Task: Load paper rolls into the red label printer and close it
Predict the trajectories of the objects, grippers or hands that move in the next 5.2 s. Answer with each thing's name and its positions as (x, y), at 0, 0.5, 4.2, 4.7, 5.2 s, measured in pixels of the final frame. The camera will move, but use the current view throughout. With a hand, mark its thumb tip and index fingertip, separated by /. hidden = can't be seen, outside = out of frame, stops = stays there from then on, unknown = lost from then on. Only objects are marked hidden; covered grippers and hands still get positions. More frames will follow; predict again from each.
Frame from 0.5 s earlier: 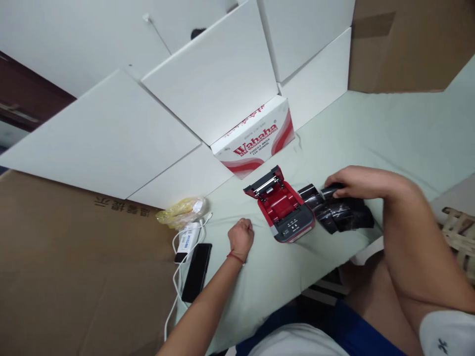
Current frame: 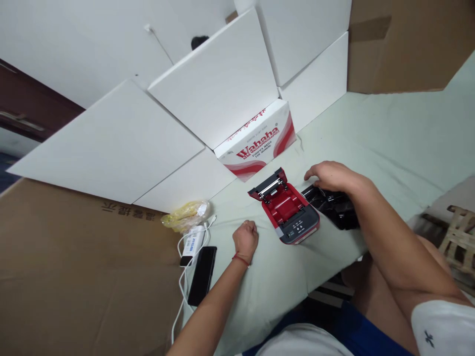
red and black label printer: (288, 210) (288, 210) (277, 205) (285, 207) (285, 207)
black paper roll with long tail: (313, 193) hidden (285, 215) hidden hidden
left hand: (249, 231)/(255, 232) (250, 231)/(256, 231) (278, 232)/(267, 214) (247, 234)/(249, 235) (251, 224)/(250, 234)

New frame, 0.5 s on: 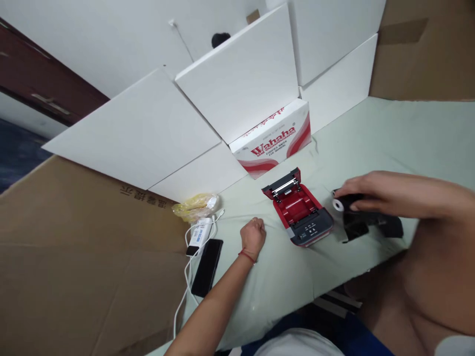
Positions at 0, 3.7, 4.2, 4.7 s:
red and black label printer: (301, 211) (286, 206) (294, 208) (294, 208)
left hand: (257, 228)/(263, 230) (289, 232)/(278, 214) (254, 231)/(256, 232) (259, 221)/(257, 231)

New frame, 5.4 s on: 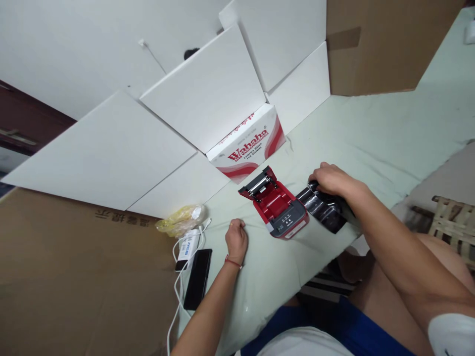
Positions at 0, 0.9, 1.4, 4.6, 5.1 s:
black paper roll with white core: (324, 189) (275, 207) hidden hidden hidden
left hand: (237, 230)/(243, 227) (271, 259)/(278, 257) (274, 258)/(289, 245) (237, 231)/(241, 230) (236, 216)/(238, 218)
right hand: (318, 188)/(309, 185) (278, 206)/(272, 206) unknown

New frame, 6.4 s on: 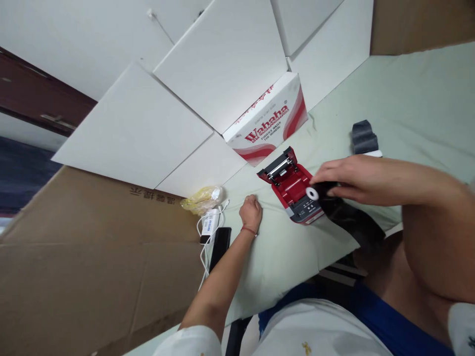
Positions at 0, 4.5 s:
black paper roll with long tail: (324, 192) (335, 180)
left hand: (253, 201)/(257, 202) (293, 196)/(277, 184)
right hand: (332, 190)/(313, 188) (340, 179)/(331, 180)

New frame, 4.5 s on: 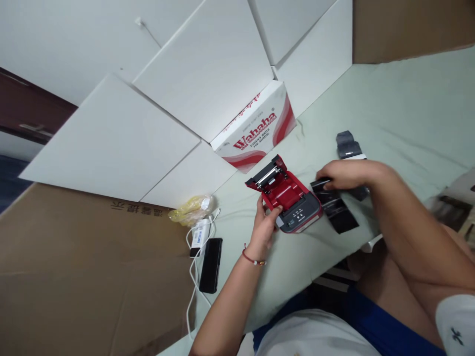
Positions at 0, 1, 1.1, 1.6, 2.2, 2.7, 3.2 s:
red and black label printer: (288, 198) (281, 202) stops
black paper roll with long tail: (324, 187) (328, 229) stops
black paper roll with white core: (359, 193) (314, 213) (306, 216) (280, 201) (271, 206) hidden hidden
left hand: (283, 205)/(267, 192) (258, 239)/(264, 248) (265, 251)/(277, 256) (278, 260)/(294, 242) (287, 262)/(298, 256) (292, 267)/(301, 257) (282, 264)/(293, 266)

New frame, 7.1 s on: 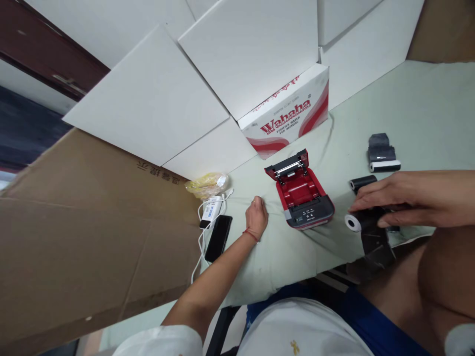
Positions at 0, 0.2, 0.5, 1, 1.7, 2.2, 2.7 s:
black paper roll with white core: (365, 220) (304, 194) (298, 192) (295, 192) hidden hidden hidden
left hand: (260, 205)/(263, 205) (258, 209)/(264, 203) (261, 209)/(267, 210) (258, 207)/(267, 205) (284, 215)/(302, 202) (273, 201)/(289, 193) (283, 215)/(272, 189)
right hand: (369, 215)/(344, 211) (316, 195)/(302, 191) (302, 187)/(296, 189) (304, 201)/(295, 196) (321, 234)/(307, 222) (327, 235)/(312, 227) (323, 230)/(312, 230)

